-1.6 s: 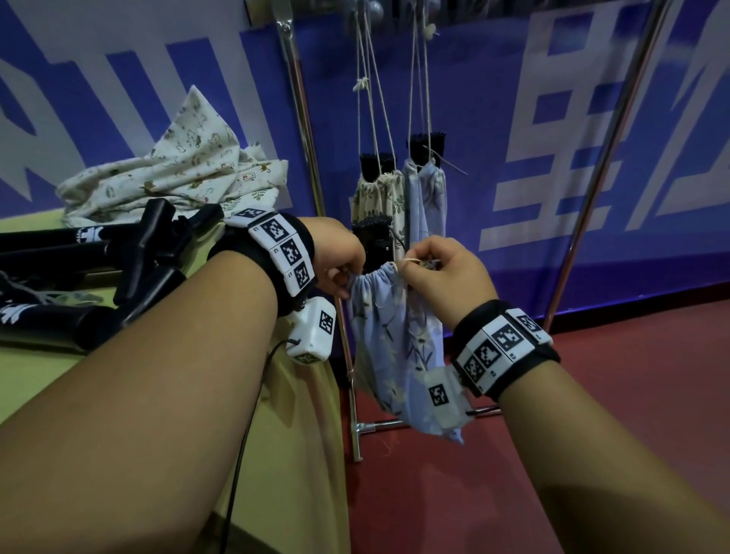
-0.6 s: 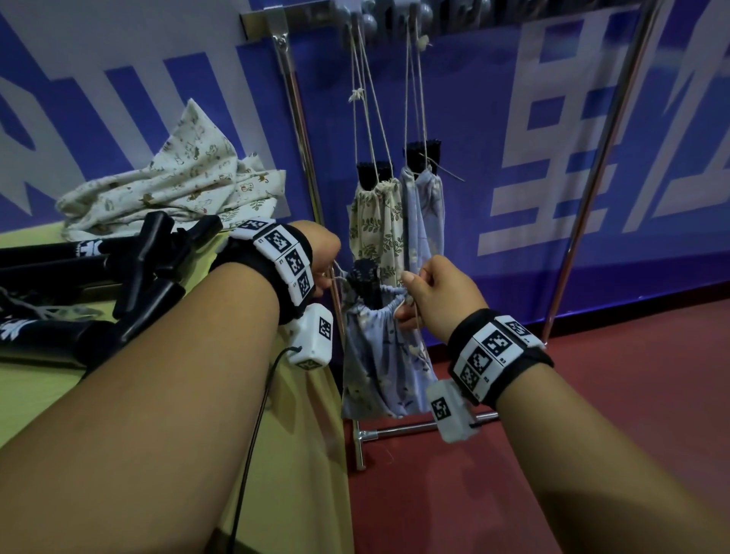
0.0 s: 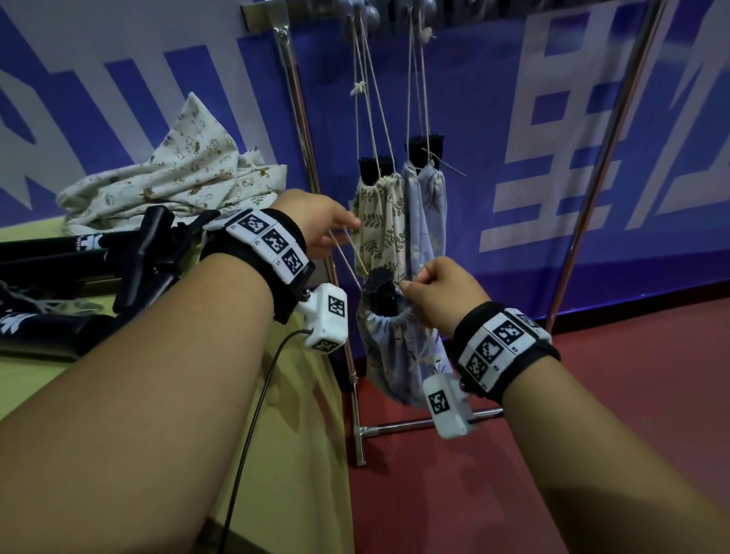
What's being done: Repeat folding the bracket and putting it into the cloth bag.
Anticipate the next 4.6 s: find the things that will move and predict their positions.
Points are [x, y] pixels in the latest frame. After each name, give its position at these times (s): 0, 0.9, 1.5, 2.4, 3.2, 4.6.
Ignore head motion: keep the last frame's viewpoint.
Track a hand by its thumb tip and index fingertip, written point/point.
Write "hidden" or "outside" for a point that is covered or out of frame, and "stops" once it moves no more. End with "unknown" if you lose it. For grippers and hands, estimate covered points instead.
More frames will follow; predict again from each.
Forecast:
light blue floral drawstring bag with bracket inside: [396, 348] [385, 330] [374, 321] [384, 371] [422, 422] [447, 363]
left hand: [355, 220]/[351, 221] [315, 193]/[269, 150] [290, 197]/[257, 136] [335, 209]/[345, 209] [403, 255]/[394, 265] [444, 198]/[449, 212]
right hand: [403, 280]/[420, 285] [406, 262]/[416, 284] [427, 272]/[435, 294] [412, 242]/[423, 261] [404, 245]/[395, 261] [456, 179]/[461, 195]

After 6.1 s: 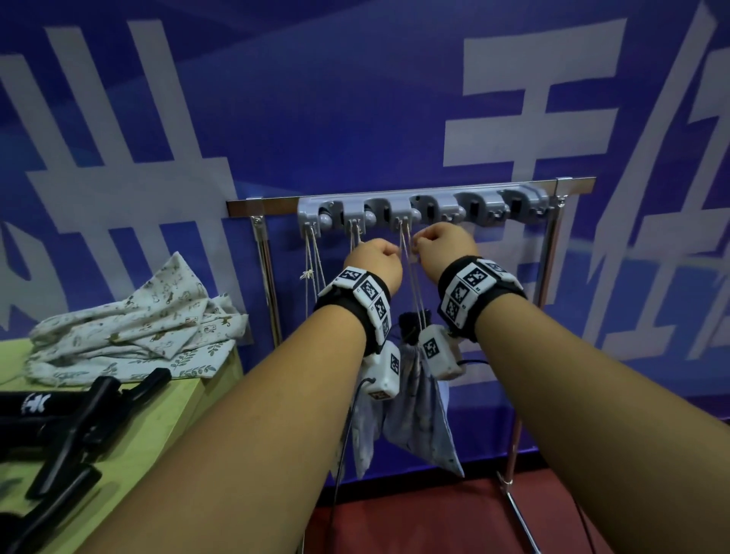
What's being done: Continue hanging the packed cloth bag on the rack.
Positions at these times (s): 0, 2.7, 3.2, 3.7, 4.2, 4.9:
black telescopic pump-like bracket with hose: [29, 403] hidden hidden outside outside [54, 222]
left hand: [393, 255]/[406, 257] outside outside outside outside outside/[8, 279]

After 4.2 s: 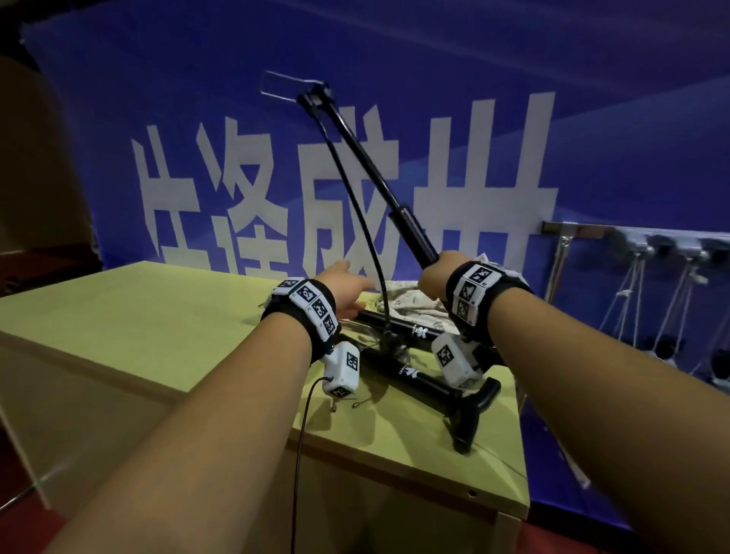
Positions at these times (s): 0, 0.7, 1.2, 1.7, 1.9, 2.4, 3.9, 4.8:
black telescopic pump-like bracket with hose: [420, 243] [537, 226] [663, 328] [661, 415] [645, 425] [636, 435] [671, 485] [658, 448]
left hand: [373, 281]/[353, 264] [517, 253]/[528, 255] [631, 342]/[653, 339] [660, 399]/[652, 377] [641, 419]/[648, 403] [635, 412]/[622, 393] [641, 415]/[657, 391] [646, 462]/[648, 433]
right hand: [430, 282]/[431, 280] [521, 263]/[523, 252] [639, 366]/[638, 352] [641, 442]/[642, 442] [629, 434]/[632, 435] [613, 433]/[618, 432] [637, 432]/[639, 429] [664, 391]/[664, 395]

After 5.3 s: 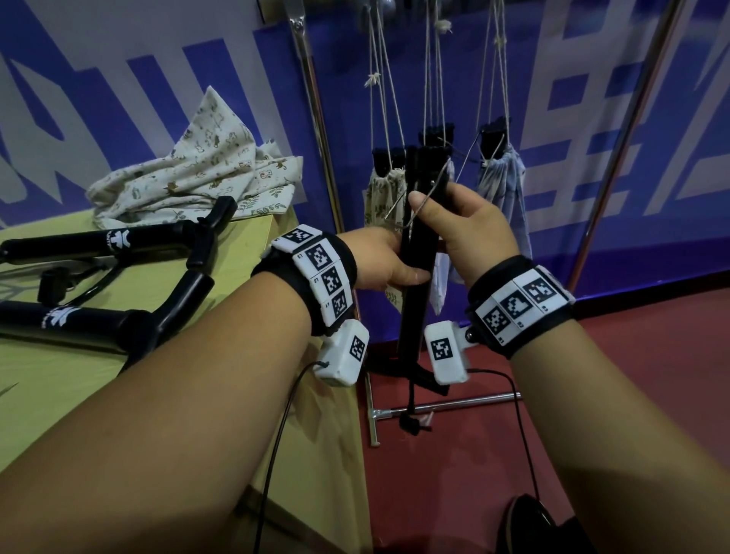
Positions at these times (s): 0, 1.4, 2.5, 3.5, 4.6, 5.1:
black telescopic pump-like bracket with hose: [420, 263] [401, 211] [437, 175] [434, 207] [367, 261] [370, 267]
left hand: [424, 275]/[424, 268] [383, 254]/[390, 250] [408, 292]/[410, 267] [408, 271]/[403, 254] [384, 245]/[381, 254] [370, 273]/[367, 281]
right hand: [417, 198]/[415, 195] [398, 231]/[394, 229] [435, 200]/[417, 216] [405, 229]/[420, 213] [408, 270]/[366, 229] [389, 271]/[362, 256]

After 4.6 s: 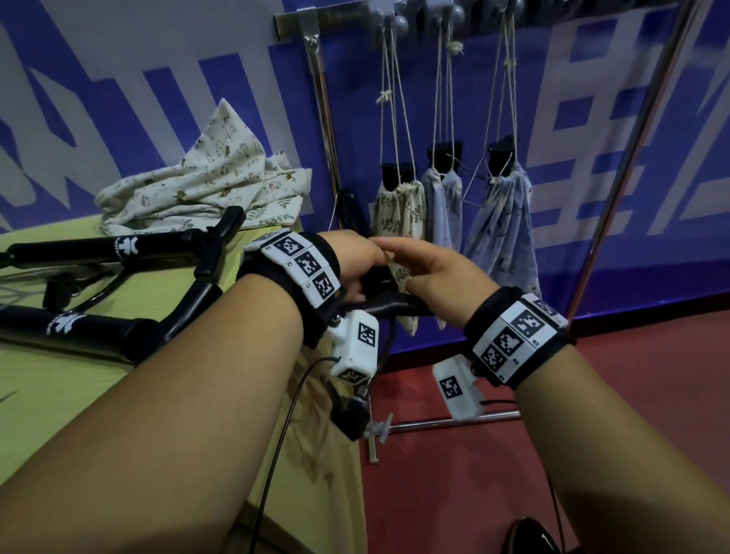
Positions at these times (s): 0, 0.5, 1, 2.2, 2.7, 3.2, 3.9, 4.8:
black telescopic pump-like bracket with hose: [374, 274] [378, 280] [366, 269] [446, 314] [444, 324] [421, 381] [220, 449] outside
left hand: [391, 258]/[388, 268] [377, 287]/[374, 294] [378, 254]/[382, 266] [404, 228]/[410, 231] [400, 217]/[406, 238] [275, 153]/[287, 163] outside outside
right hand: [416, 284]/[374, 242] [399, 285]/[371, 270] [379, 252]/[373, 248] [419, 231]/[403, 216] [408, 221]/[400, 216] [278, 102]/[286, 127] outside outside

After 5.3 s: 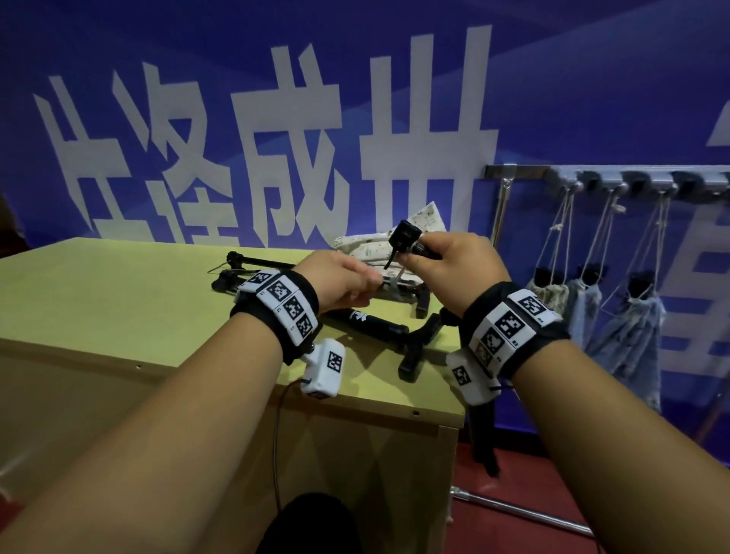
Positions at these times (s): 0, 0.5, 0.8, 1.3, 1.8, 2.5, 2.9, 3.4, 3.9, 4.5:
black telescopic pump-like bracket with hose: [479, 411] [561, 430] [577, 439] [587, 416] [563, 409] [562, 421] [559, 403] [564, 413] [561, 398] [559, 394]
small metal inflation needle: [386, 280] [483, 267] [539, 279] [560, 306] [544, 319] [542, 321] [543, 318] [543, 318] hidden hidden
left hand: [377, 285]/[378, 279] [480, 258]/[482, 260] [536, 267]/[539, 268] [561, 298]/[557, 300] [550, 304]/[546, 305] [547, 315]/[550, 312] [545, 311]/[546, 309] [550, 297]/[549, 317] [548, 299]/[549, 315] [556, 366]/[550, 357]
right hand: [400, 252]/[406, 262] [520, 246]/[516, 254] [569, 276]/[562, 273] [591, 315]/[583, 314] [577, 318]/[568, 319] [572, 321]/[562, 327] [577, 317]/[561, 330] [572, 315]/[565, 314] [559, 318]/[560, 323] [566, 324]/[563, 319]

